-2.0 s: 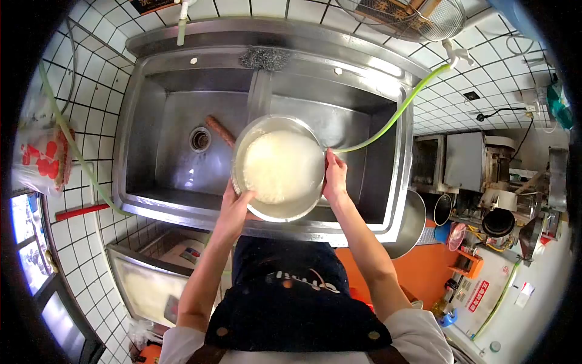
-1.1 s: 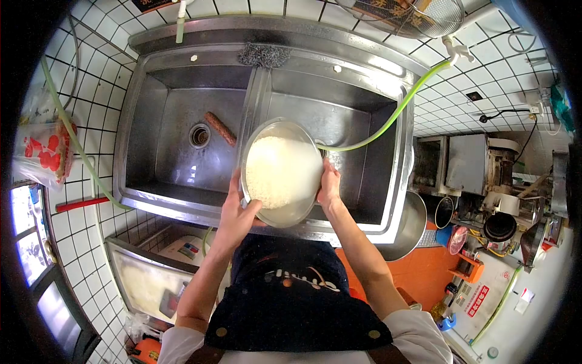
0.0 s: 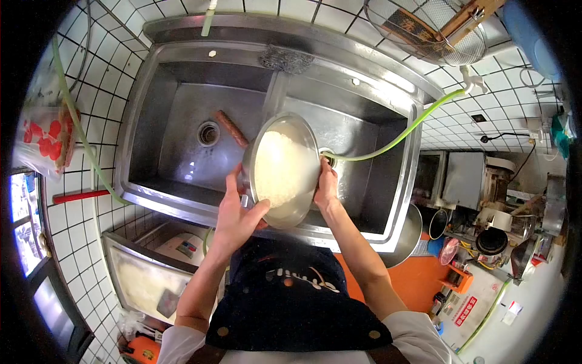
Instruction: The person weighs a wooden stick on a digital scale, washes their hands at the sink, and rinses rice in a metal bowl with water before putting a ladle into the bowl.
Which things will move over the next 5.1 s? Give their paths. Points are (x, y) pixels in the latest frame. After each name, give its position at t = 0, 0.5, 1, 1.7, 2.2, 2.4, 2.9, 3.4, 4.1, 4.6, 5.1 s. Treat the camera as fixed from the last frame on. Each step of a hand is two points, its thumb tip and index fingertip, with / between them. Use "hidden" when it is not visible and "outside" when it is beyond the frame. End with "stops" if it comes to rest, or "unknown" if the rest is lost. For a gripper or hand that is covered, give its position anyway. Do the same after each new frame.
metal bowl of rice: (283, 170) (251, 154) (193, 106) (185, 72) (182, 68) (183, 67) (186, 72) (189, 78) (191, 83) (203, 95) (295, 147)
left hand: (267, 202)/(242, 167) (225, 186)/(202, 151) (171, 137)/(171, 123) (168, 100)/(166, 96) (167, 97)/(164, 91) (169, 98)/(168, 89) (171, 102)/(169, 95) (172, 107)/(170, 102) (176, 114)/(174, 104) (185, 125)/(187, 113) (261, 160)/(265, 154)
right hand: (325, 158)/(314, 159) (299, 139)/(290, 141) (228, 39)/(241, 27) outside outside outside outside outside outside (210, 22)/(226, 7) (282, 125)/(287, 118)

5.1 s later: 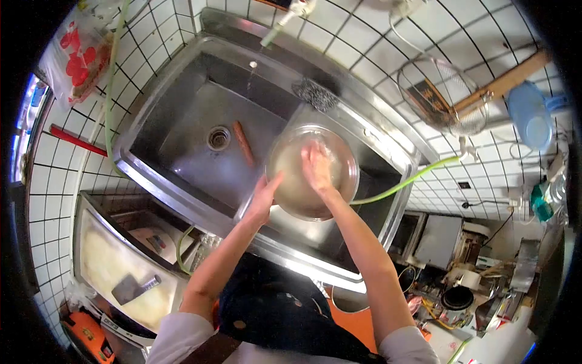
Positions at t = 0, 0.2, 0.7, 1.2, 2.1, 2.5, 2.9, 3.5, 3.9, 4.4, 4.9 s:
metal bowl of rice: (312, 172) (331, 196) (343, 223) (338, 231) (339, 225) (341, 226) (338, 223) (331, 224) (337, 227) (335, 230) (332, 230)
left hand: (280, 173)/(280, 170) (298, 195)/(299, 191) (314, 222)/(313, 216) (310, 233)/(311, 225) (312, 228)/(311, 220) (313, 229)/(311, 221) (310, 225)/(306, 219) (302, 230)/(300, 222) (309, 233)/(306, 224) (305, 233)/(303, 224) (303, 233)/(301, 226)
right hand: (304, 149)/(309, 145) (303, 191)/(303, 184) (337, 215)/(335, 206) (317, 245)/(318, 237) (317, 223)/(321, 209) (333, 231)/(326, 220) (335, 223)/(335, 213) (319, 235)/(320, 233) (325, 217)/(335, 208) (321, 241)/(317, 233) (327, 235)/(326, 218)

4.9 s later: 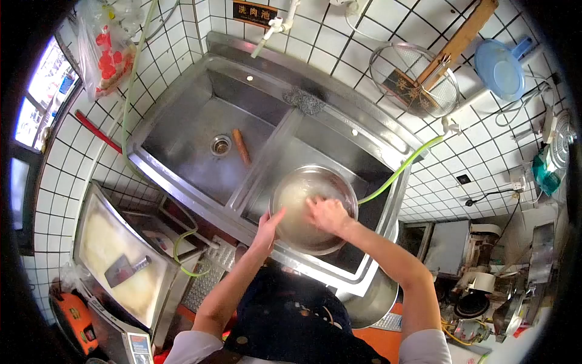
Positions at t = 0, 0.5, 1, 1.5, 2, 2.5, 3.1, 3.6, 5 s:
metal bowl of rice: (314, 209) (307, 208) (308, 206) (309, 206) (309, 202) (305, 199) (297, 189) (295, 187) (277, 179)
left hand: (283, 209)/(284, 207) (276, 210)/(279, 208) (276, 208)/(278, 205) (277, 208)/(279, 205) (279, 204)/(281, 201) (273, 201)/(276, 200) (265, 191)/(269, 190) (264, 185)/(267, 185) (257, 167)/(254, 159)
right hand: (310, 216)/(308, 200) (292, 224)/(288, 218) (301, 204)/(306, 189) (291, 215)/(283, 197) (304, 211)/(303, 202) (297, 199)/(297, 186) (296, 195)/(290, 181) (287, 192)/(283, 177) (323, 180)/(313, 183)

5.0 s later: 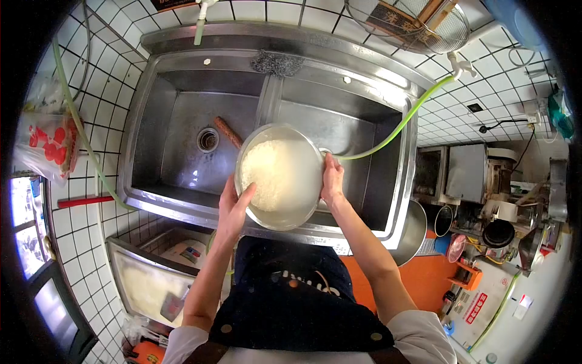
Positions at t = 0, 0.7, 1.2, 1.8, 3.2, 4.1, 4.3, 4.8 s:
metal bowl of rice: (280, 177) (279, 176) (276, 176) (273, 173) (222, 157) (176, 84) stops
left hand: (254, 185)/(247, 170) (255, 184)/(241, 164) (253, 183)/(236, 161) (250, 180)/(230, 160) (193, 180)/(197, 174) (161, 108)/(163, 102) stops
right hand: (329, 154)/(319, 157) (326, 157)/(316, 161) (322, 158)/(312, 161) (317, 157)/(309, 160) (258, 125)/(260, 127) outside outside outside

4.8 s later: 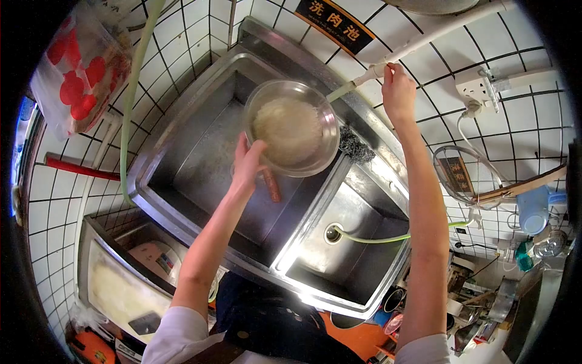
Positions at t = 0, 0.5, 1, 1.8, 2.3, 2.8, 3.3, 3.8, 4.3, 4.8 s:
metal bowl of rice: (291, 128) (295, 128) (293, 131) (285, 134) (315, 175) (346, 226) (363, 256) (387, 305) outside outside
left hand: (262, 143)/(253, 131) (267, 143)/(260, 126) (264, 146)/(260, 132) (259, 151)/(253, 136) (284, 189)/(281, 174) (315, 236)/(314, 222) (335, 265)/(334, 253) (378, 303)/(378, 295) (367, 359)/(365, 357) outside
right hand: (387, 68)/(388, 68) (389, 72)/(387, 62) (389, 72)/(386, 61) (383, 67)/(389, 67) (293, 172)/(305, 151) (350, 232)/(346, 221) (363, 266)/(365, 252) (380, 319)/(389, 311) outside outside

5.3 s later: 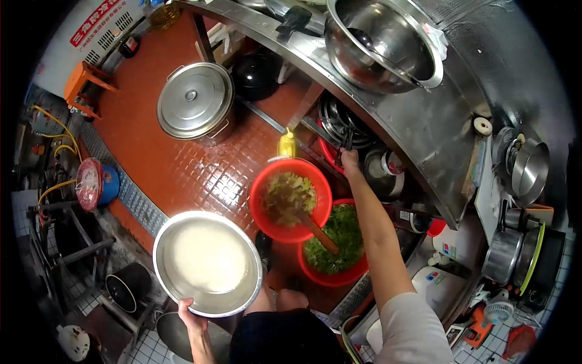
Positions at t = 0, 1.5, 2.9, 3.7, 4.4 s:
metal bowl of rice: (207, 264) outside outside stops
long-handled metal ladle: (346, 142) outside outside stops
left hand: (188, 300)/(192, 288) outside outside outside outside
right hand: (342, 147)/(341, 149) outside outside outside outside

